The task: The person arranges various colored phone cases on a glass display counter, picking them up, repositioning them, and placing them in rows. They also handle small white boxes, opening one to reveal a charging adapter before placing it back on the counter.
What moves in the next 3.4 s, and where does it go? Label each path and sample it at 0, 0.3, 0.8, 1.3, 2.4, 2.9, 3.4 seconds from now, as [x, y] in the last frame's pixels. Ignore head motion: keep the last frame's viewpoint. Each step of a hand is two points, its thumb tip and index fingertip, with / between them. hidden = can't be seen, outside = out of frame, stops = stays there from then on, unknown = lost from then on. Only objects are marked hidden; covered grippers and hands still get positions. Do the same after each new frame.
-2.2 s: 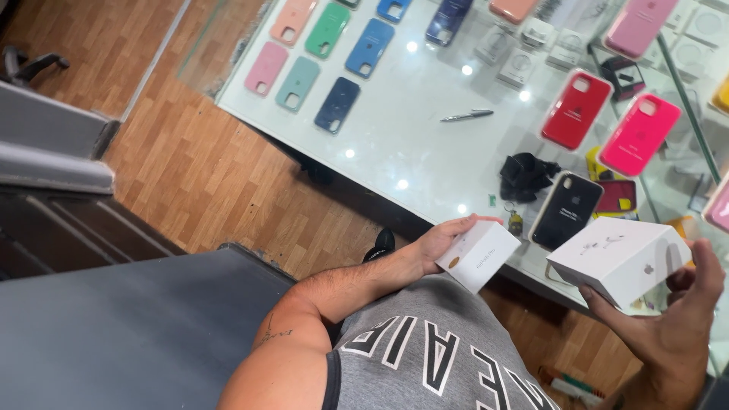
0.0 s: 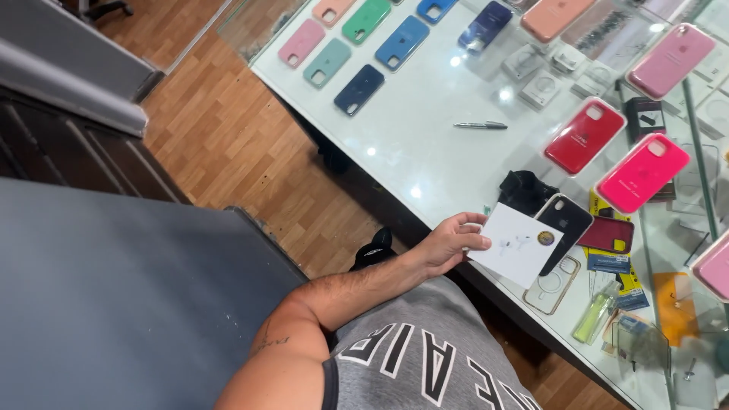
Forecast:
white earbuds box with round holographic sticker: [515, 244] [528, 254] [559, 284] outside outside stops
silver and black pen: [481, 125] [481, 125] [481, 125] [481, 125] [481, 125] [481, 124] [467, 143]
left hand: [487, 243]/[487, 220] [500, 256]/[498, 224] [529, 273]/[536, 247] [508, 257]/[509, 254] [430, 202]/[432, 203] [458, 130]/[458, 118] [444, 145]/[439, 147]
right hand: [711, 253]/[719, 238] [547, 281]/[574, 258] [572, 317]/[606, 309] outside [598, 346]/[616, 339] [508, 375]/[521, 370] [472, 358]/[479, 354]

